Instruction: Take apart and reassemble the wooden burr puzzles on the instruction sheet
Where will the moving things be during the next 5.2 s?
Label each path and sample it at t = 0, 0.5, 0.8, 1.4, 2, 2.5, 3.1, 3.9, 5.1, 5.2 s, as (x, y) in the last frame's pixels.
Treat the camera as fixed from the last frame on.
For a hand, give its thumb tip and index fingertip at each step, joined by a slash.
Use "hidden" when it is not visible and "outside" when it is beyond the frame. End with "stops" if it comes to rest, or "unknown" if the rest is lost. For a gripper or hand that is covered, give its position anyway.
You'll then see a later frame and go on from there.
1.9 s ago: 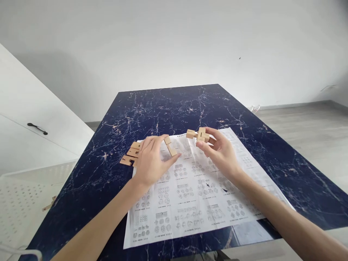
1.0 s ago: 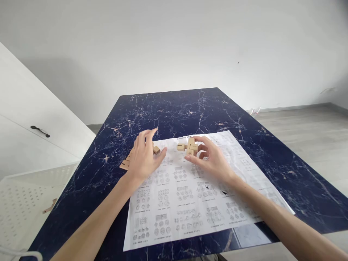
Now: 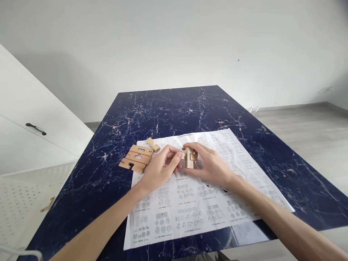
small pale notched wooden block: (184, 155) (183, 156) (184, 156) (189, 158) (188, 158) (191, 157) (194, 155) (163, 143) (165, 149) (167, 151)
small pale notched wooden block: (190, 157) (190, 158) (191, 158) (192, 158) (193, 158) (192, 159) (209, 137) (190, 153) (173, 149) (173, 149)
left hand: (183, 154)/(182, 159) (182, 154)/(182, 161) (182, 153)/(182, 161) (183, 154)/(182, 163) (183, 155)/(185, 164) (184, 156)/(190, 163) (186, 156)/(193, 158) (173, 149)/(162, 150) (172, 156)/(168, 140) (175, 159)/(173, 143)
right hand: (181, 168)/(181, 149) (182, 170)/(181, 150) (182, 169)/(182, 150) (184, 170)/(182, 150) (185, 171)/(183, 149) (184, 170)/(183, 148) (218, 134)/(201, 130) (183, 160)/(183, 147) (183, 163)/(175, 149) (184, 161)/(174, 148)

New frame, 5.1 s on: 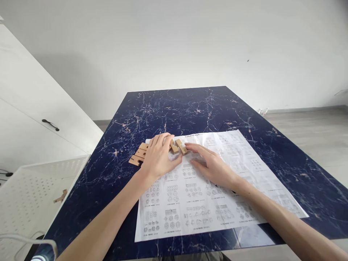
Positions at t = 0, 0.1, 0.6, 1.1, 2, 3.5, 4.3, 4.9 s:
small pale notched wooden block: (173, 146) (175, 149) (173, 147) (169, 145) (166, 141) stops
small pale notched wooden block: (182, 146) (181, 147) (178, 145) (173, 143) (170, 139) stops
flat slotted wooden slat: (144, 146) (144, 146) (144, 146) (144, 146) (144, 146) (181, 174) (220, 154) (207, 145)
flat slotted wooden slat with side notch: (140, 154) (140, 154) (140, 154) (140, 154) (140, 154) (179, 184) (214, 160) (206, 159)
flat slotted wooden slat with side notch: (136, 161) (136, 161) (136, 161) (136, 161) (136, 161) (175, 199) (224, 172) (202, 164)
left hand: (180, 153)/(177, 138) (183, 157)/(181, 141) (181, 149)/(179, 139) (177, 146)/(174, 137) (192, 164)/(199, 146) (173, 187)/(170, 162) (207, 161)/(203, 142) (190, 160)/(195, 157)
right hand: (192, 161)/(184, 147) (193, 159)/(183, 146) (193, 159)/(185, 148) (193, 160)/(187, 150) (198, 161)/(189, 161) (200, 154)/(190, 151) (212, 143)/(208, 144) (211, 142)/(206, 143)

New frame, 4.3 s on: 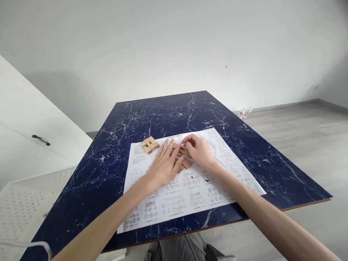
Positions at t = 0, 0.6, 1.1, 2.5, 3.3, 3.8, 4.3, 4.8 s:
flat slotted wooden slat: (184, 150) (171, 144) (171, 146) (162, 135) (162, 137) (160, 138) stops
flat slotted wooden slat with side notch: (183, 157) (172, 153) (167, 156) stops
flat slotted wooden slat with side notch: (184, 164) (168, 161) (166, 166) (157, 143) (157, 145) stops
left hand: (182, 159)/(181, 143) (167, 159)/(172, 157) (173, 173)/(168, 168) (166, 152)/(173, 152) (167, 153)/(174, 155) (165, 153)/(168, 150) stops
right hand: (187, 143)/(184, 144) (185, 142)/(181, 143) (182, 144)/(182, 144) (175, 145)/(169, 135) (179, 147)/(169, 134) (177, 150)/(167, 136) (172, 153)/(166, 137) (172, 154)/(165, 136)

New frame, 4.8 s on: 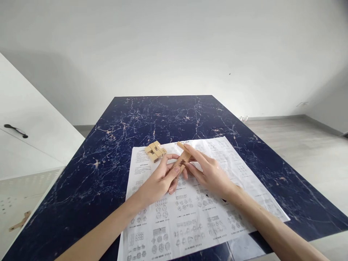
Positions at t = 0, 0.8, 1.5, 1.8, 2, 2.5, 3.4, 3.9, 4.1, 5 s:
flat slotted wooden slat: (186, 149) (186, 150) (191, 155) (190, 154) (190, 154) (190, 155) (191, 155) (190, 156) stops
left hand: (183, 165)/(183, 161) (183, 164)/(184, 159) (187, 167)/(188, 167) (188, 168)/(190, 166) (188, 168)/(189, 166) (187, 168)/(190, 168) (185, 167)/(191, 161) (184, 166)/(192, 162) (184, 167)/(191, 161) (184, 166)/(189, 173)

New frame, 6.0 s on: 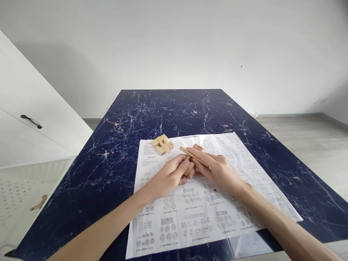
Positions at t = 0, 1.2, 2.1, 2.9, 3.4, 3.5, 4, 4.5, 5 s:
flat slotted wooden slat: (192, 155) (180, 143) (182, 146) (183, 146) (180, 149) (181, 149) (187, 157) (188, 150) (194, 153)
flat slotted wooden slat with side notch: hidden (194, 169) (214, 141) (200, 147) (192, 148) (192, 148) (186, 153) (190, 148) (185, 152)
flat slotted wooden slat with side notch: (191, 161) (180, 146) (179, 149) (180, 148) (180, 151) (180, 151) (182, 153) (181, 158) (186, 161)
left hand: (195, 160)/(191, 173) (180, 148)/(186, 153) (180, 148)/(180, 157) (180, 148)/(180, 157) (179, 145)/(183, 155) (178, 145)/(183, 158) (180, 144)/(191, 173) (182, 153)/(177, 168) (188, 161)/(179, 174)
right hand: (197, 162)/(185, 150) (187, 170)/(195, 168) (213, 136)/(205, 142) (205, 145)/(198, 153) (200, 151)/(190, 149) (200, 151)/(191, 150) (197, 156)/(189, 160) (197, 153)/(195, 164) (194, 156)/(194, 168)

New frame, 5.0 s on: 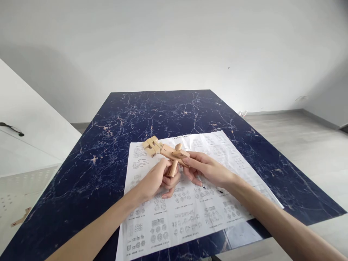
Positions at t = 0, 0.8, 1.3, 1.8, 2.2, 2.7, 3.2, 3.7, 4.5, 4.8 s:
small pale notched wooden block: (148, 149) (148, 149) (148, 149) (148, 149) (148, 149) (151, 150) (154, 151) (165, 163) stops
small pale notched wooden block: (153, 146) (153, 146) (153, 146) (153, 146) (153, 146) (155, 147) (157, 148) (171, 159) stops
small pale notched wooden block: (156, 141) (156, 141) (156, 141) (156, 141) (156, 141) (156, 141) (161, 145) (177, 157) (180, 165) (183, 156)
flat slotted wooden slat: (181, 154) (186, 148) (184, 145) (215, 125) (225, 131) stops
flat slotted wooden slat with side notch: (172, 154) (175, 147) (174, 144) (211, 124) (219, 130) (221, 133) stops
flat slotted wooden slat with side notch: (175, 162) (180, 156) (179, 149) (213, 129) (220, 134) stops
left hand: (177, 162)/(168, 176) (181, 163)/(184, 174) (175, 153)/(181, 168) (175, 154)/(181, 168) (173, 154)/(179, 166) (169, 153)/(167, 150) (165, 153)/(159, 138) (181, 167)/(176, 148) (180, 174)/(174, 156) (182, 176)/(172, 147)
right hand: (182, 157)/(183, 169) (188, 152)/(178, 153) (188, 150)/(188, 160) (215, 129)/(217, 135) (217, 129)/(225, 139) (193, 141)/(202, 152) (183, 153)/(189, 160) (183, 153)/(189, 161) (178, 178)/(175, 153) (182, 164)/(179, 147)

